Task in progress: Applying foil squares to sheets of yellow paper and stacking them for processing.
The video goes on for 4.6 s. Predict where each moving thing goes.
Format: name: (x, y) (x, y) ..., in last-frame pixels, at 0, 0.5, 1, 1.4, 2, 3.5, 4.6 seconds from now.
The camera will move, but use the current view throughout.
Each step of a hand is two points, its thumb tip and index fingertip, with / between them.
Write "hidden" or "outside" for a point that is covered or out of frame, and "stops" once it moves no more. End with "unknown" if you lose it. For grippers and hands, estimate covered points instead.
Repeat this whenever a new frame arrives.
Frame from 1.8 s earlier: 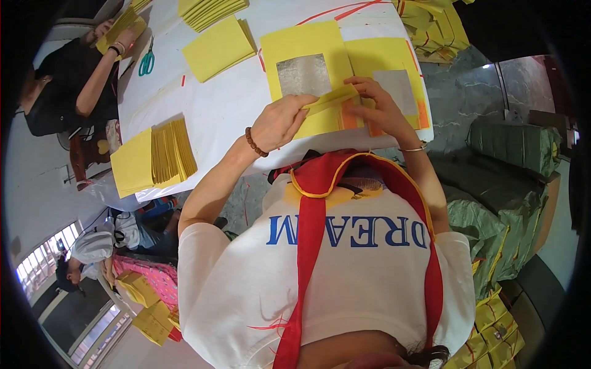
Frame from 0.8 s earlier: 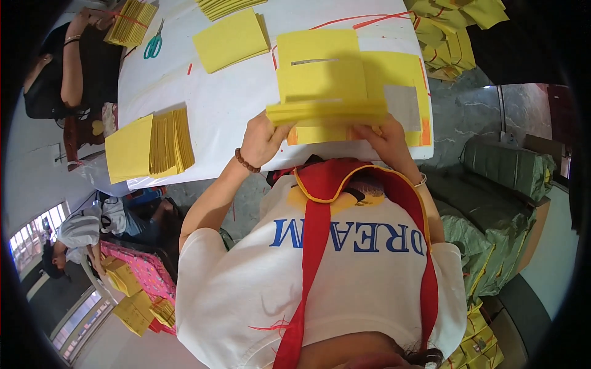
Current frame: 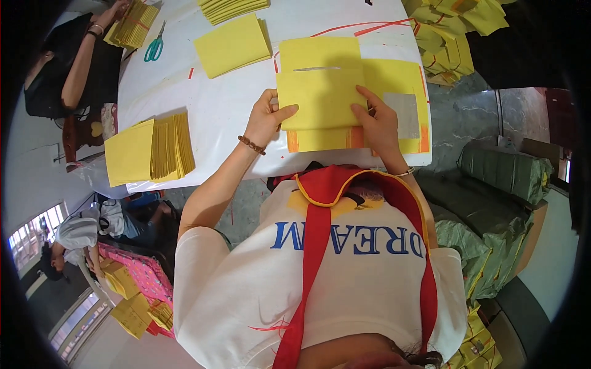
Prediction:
yellow paper sheets with foil square: (320, 98) (323, 96) (324, 96) (323, 93) (232, 45) stops
left hand: (296, 106)/(289, 96) (330, 116)/(337, 96) (333, 124)/(337, 98) (318, 117)/(332, 91) (229, 56)/(243, 37) (322, 151)/(331, 125) (315, 126)/(313, 124)
right hand: (353, 107)/(357, 88) (353, 106)/(356, 89) (337, 145)/(343, 114) (368, 122)/(369, 95) (350, 131)/(349, 114) (359, 120)/(357, 112) (373, 113)/(351, 117)

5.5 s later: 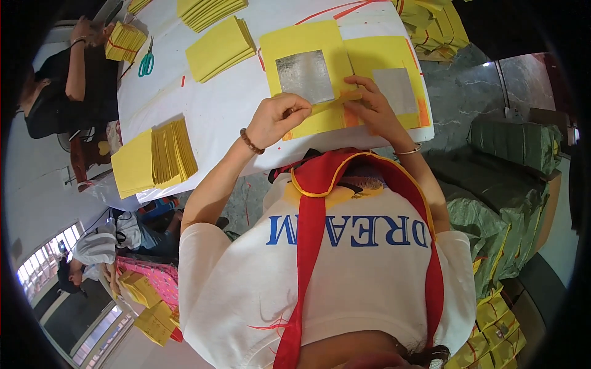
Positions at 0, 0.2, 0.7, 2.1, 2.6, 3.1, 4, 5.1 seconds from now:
yellow paper sheets with foil square: (307, 72) (308, 70) (313, 98) (306, 81) (309, 79) (308, 79) (206, 36) (217, 44)
left hand: (305, 116)/(305, 111) (294, 123)/(298, 88) (280, 130)/(296, 117) (296, 100)/(291, 72) (337, 131)/(336, 92) (310, 116)/(314, 85) (209, 56)/(212, 30) (227, 63)/(227, 37)
right hand: (350, 106)/(345, 100) (350, 99)/(344, 93) (358, 118)/(346, 108) (340, 88)/(341, 69) (343, 95)/(345, 73) (332, 124)/(333, 93) (359, 108)/(351, 88) (349, 107)/(344, 95)

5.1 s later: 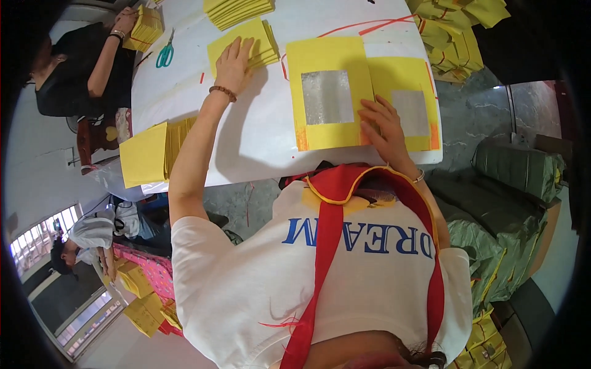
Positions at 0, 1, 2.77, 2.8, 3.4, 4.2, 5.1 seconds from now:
yellow paper sheets with foil square: (330, 92) (328, 86) (328, 87) (328, 87) (328, 86) (326, 83) (326, 81)
left hand: (247, 66)/(250, 40) (319, 118)/(317, 115) (311, 114)/(315, 117) (311, 115)/(315, 117) (328, 133)/(338, 118) (325, 138)/(339, 126) (324, 133)/(330, 124)
right hand: (365, 124)/(361, 112) (381, 112)/(363, 109) unknown

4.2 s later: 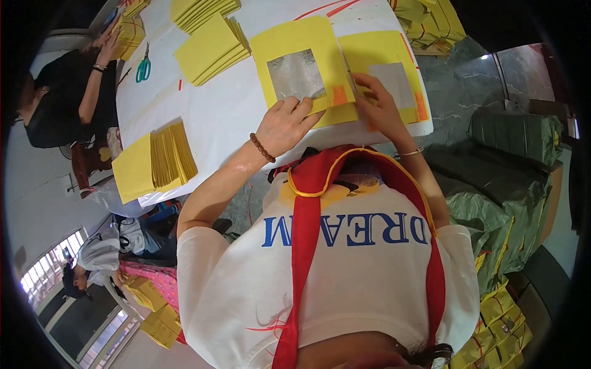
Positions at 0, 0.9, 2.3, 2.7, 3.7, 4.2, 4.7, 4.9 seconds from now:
yellow paper sheets with foil square: (299, 68) (299, 66) (301, 75) (302, 93) (300, 78) stops
left hand: (306, 124)/(319, 109) (304, 118)/(308, 108) (280, 103)/(288, 85) (289, 131)/(292, 118) (282, 92)/(284, 91) (323, 99)/(323, 71) (327, 109)/(325, 78) (321, 110)/(323, 82)
right hand: (357, 98)/(352, 77) (358, 98)/(353, 84) (340, 104)/(336, 85) (345, 126)/(339, 112) (335, 85)/(335, 64) (335, 86)/(336, 65) (327, 117)/(332, 82) (330, 112)/(333, 81)

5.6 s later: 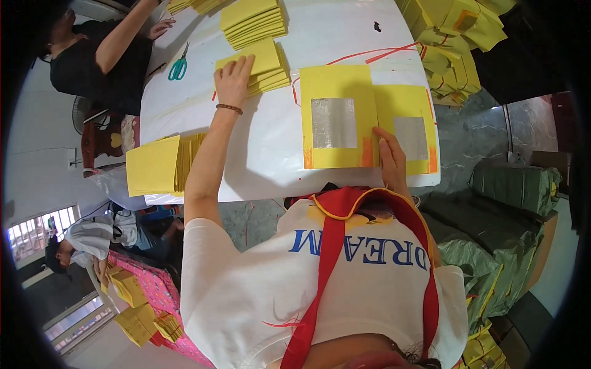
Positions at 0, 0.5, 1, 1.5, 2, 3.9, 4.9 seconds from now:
left hand: (245, 72)/(251, 55) (260, 91)/(260, 66) (258, 88)/(256, 61) (334, 172)/(343, 145) (336, 157)/(340, 148) (328, 141)/(329, 142) (338, 160)/(351, 147)
right hand: (382, 143)/(376, 130) (371, 149)/(370, 137) (369, 145)/(367, 133) (369, 143)/(368, 137) (379, 136)/(368, 136) (369, 149)/(368, 131) (371, 149)/(369, 134)

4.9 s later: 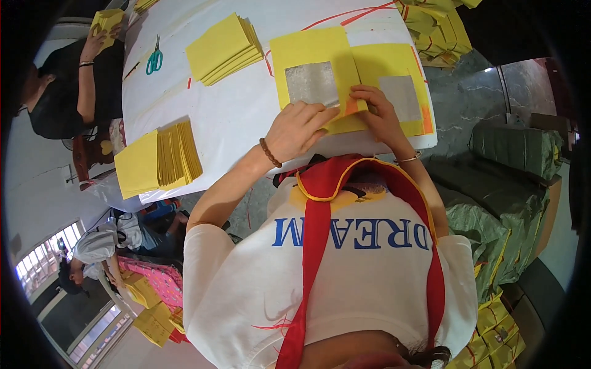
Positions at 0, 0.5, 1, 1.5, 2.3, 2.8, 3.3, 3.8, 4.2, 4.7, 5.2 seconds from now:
yellow paper sheets with foil square: (315, 76) (314, 77) (315, 75) (316, 78) (318, 82) (318, 84) (322, 83) (346, 73) (328, 87) (336, 63) (330, 95)
left hand: (321, 128)/(333, 113) (323, 142)/(334, 117) (316, 120)/(323, 111) (309, 137)/(284, 83) (306, 116)/(300, 91) (303, 111)/(303, 96) (310, 118)/(308, 101) (322, 116)/(298, 68) (282, 76)/(255, 45) (312, 106)/(329, 87) (302, 123)/(317, 113)
right hand: (357, 114)/(352, 98) (358, 99)/(352, 93) (361, 104)/(355, 92) (362, 113)/(356, 96) (353, 115)/(354, 90) (349, 119)/(349, 86) (371, 101)/(373, 84) (380, 104)/(373, 83) (367, 113)/(362, 97) (380, 85)/(379, 74) (369, 125)/(380, 97)

